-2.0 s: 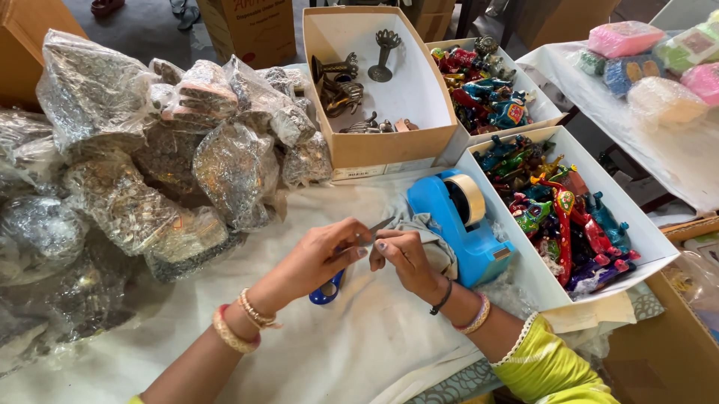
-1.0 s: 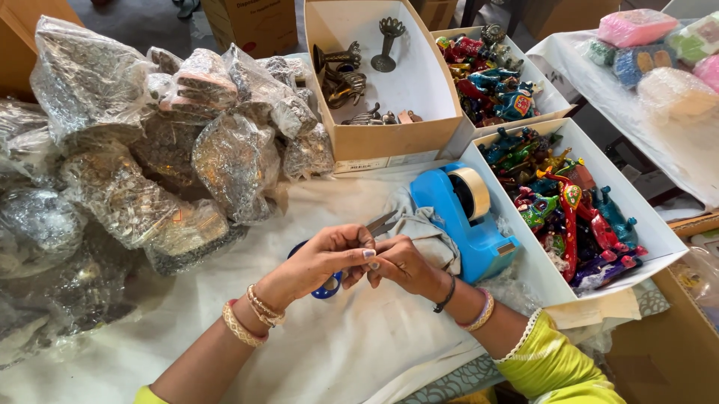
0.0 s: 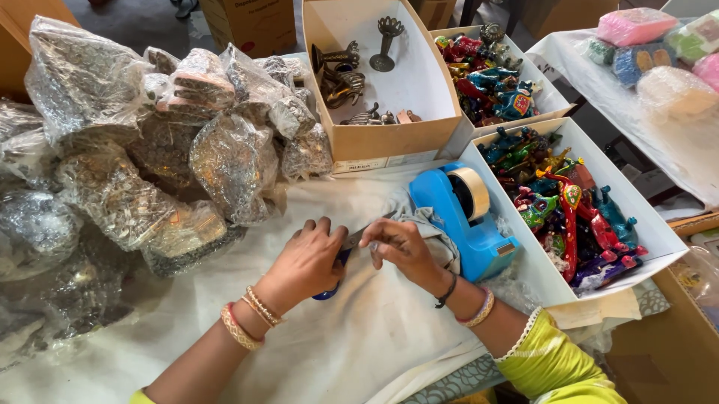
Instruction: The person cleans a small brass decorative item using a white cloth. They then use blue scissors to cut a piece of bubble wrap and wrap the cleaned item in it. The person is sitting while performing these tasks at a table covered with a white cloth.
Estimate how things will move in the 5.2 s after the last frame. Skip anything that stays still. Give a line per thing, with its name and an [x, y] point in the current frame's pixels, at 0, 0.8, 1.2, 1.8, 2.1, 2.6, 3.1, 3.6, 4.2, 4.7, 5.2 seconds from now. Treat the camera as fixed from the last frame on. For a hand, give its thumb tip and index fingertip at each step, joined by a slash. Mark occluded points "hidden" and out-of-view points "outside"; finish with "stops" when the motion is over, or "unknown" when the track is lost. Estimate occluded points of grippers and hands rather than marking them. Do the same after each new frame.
blue-handled scissors: [343, 254] [336, 244] [334, 241] [331, 228] [325, 222] [328, 218] [337, 219] [339, 220] [340, 221] [342, 223] [345, 225]
left hand: [336, 266]/[336, 243] [321, 268]/[326, 237] [315, 263]/[322, 239] [306, 260]/[315, 231] [295, 253]/[312, 219] [301, 255]/[321, 217] [309, 257]/[331, 218] [306, 256]/[334, 219] [307, 255]/[336, 218] [310, 255]/[337, 222] [312, 256]/[339, 227]
right hand: [377, 244]/[368, 243] [383, 218]/[384, 217] [385, 214]/[388, 216] [394, 204]/[401, 191] [408, 196]/[397, 188] [399, 201]/[395, 200] [400, 201]/[398, 200] stops

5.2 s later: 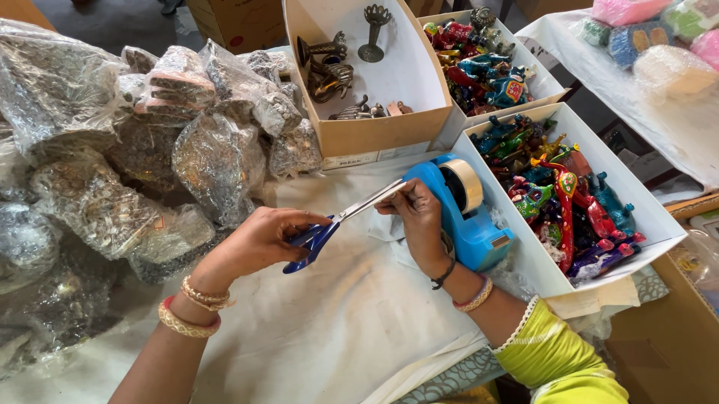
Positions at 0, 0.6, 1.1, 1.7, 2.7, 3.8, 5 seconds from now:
left hand: [302, 254]/[329, 223] [310, 257]/[315, 215] [314, 261]/[312, 216] [317, 262]/[312, 218] [329, 272]/[333, 222] [333, 273]/[333, 223] [334, 267]/[329, 217]
right hand: [394, 190]/[392, 195] [390, 189]/[380, 185] [393, 188]/[382, 186] [398, 188]/[388, 184] stops

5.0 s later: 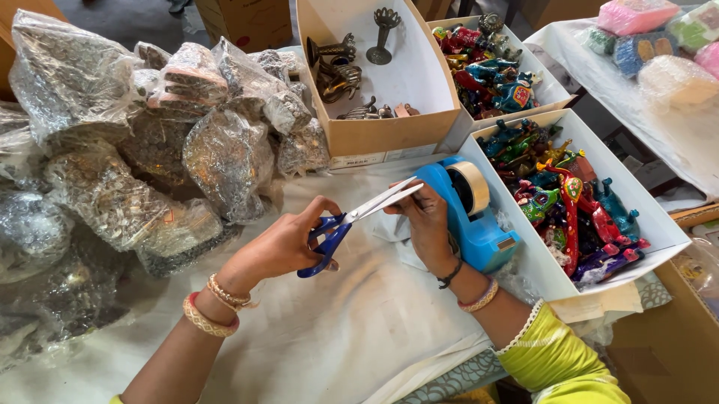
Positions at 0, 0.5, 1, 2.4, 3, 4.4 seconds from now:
blue-handled scissors: [345, 220] [347, 220] [349, 221] [343, 215] [350, 217] [377, 213]
small white cleaning cloth: [393, 228] [393, 228] [393, 228] [393, 228] [393, 228] [401, 191]
left hand: [340, 268]/[337, 218] [343, 268]/[337, 222] [343, 267]/[338, 223] [333, 250]/[331, 215] [333, 247]/[338, 214] [394, 309]/[413, 268]
right hand: [403, 191]/[395, 188] [402, 191]/[395, 186] [403, 191]/[395, 186] [418, 194]/[413, 206] [375, 209]/[371, 219] [393, 205]/[403, 175]

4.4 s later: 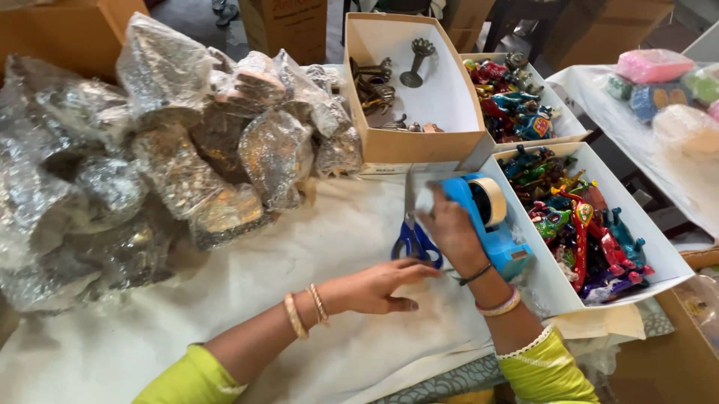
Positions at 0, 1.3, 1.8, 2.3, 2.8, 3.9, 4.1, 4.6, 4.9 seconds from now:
small white cleaning cloth: [426, 201] [429, 218] stops
left hand: [415, 303]/[435, 268] [328, 199]/[332, 195] [329, 198]/[329, 197] [329, 201]/[329, 198] [326, 199]/[325, 196] stops
right hand: [417, 213]/[428, 187] [362, 215]/[362, 217] [361, 217]/[360, 218] [354, 213]/[345, 212] [357, 224]/[358, 226] [359, 230]/[358, 230] [359, 223]/[360, 223] [355, 235]/[356, 236] [351, 233]/[354, 229]

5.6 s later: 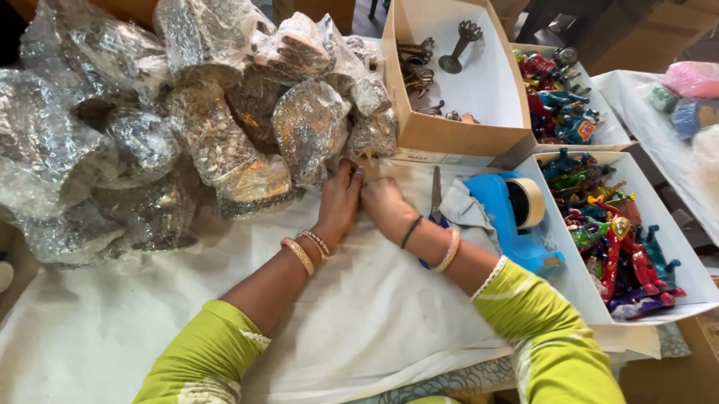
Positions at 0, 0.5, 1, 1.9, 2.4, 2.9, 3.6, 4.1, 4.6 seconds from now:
left hand: [359, 171]/[355, 168] [368, 171]/[368, 181] [389, 188]/[389, 181] [379, 181]/[383, 184] [374, 181]/[373, 181] [374, 183]/[372, 184] [379, 186]/[373, 181] [428, 77]/[422, 69] [414, 124]/[430, 112]
right hand: [374, 200]/[376, 202] [393, 197]/[398, 192] [395, 182]/[394, 189] [388, 188]/[391, 195] [387, 198]/[397, 196] [386, 198]/[393, 196] [391, 217]/[393, 211] [395, 231]/[397, 221] [395, 234]/[396, 223]

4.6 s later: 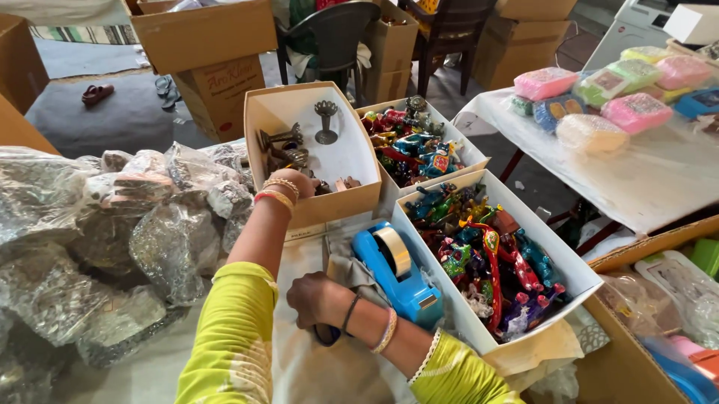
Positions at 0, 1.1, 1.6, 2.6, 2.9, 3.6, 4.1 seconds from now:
brass animal figurine: [313, 186] [298, 139] [234, 296] [217, 305] [219, 299] stops
left hand: [306, 200]/[321, 182] [294, 160]/[286, 138] [221, 290]/[234, 281] [204, 300]/[213, 293] [199, 295]/[215, 290] stops
right hand: [303, 323]/[302, 310] [298, 323]/[301, 309] [284, 318]/[296, 314] [282, 283]/[284, 282] [325, 274]/[315, 278] [297, 283]/[295, 282] [283, 285]/[286, 283]

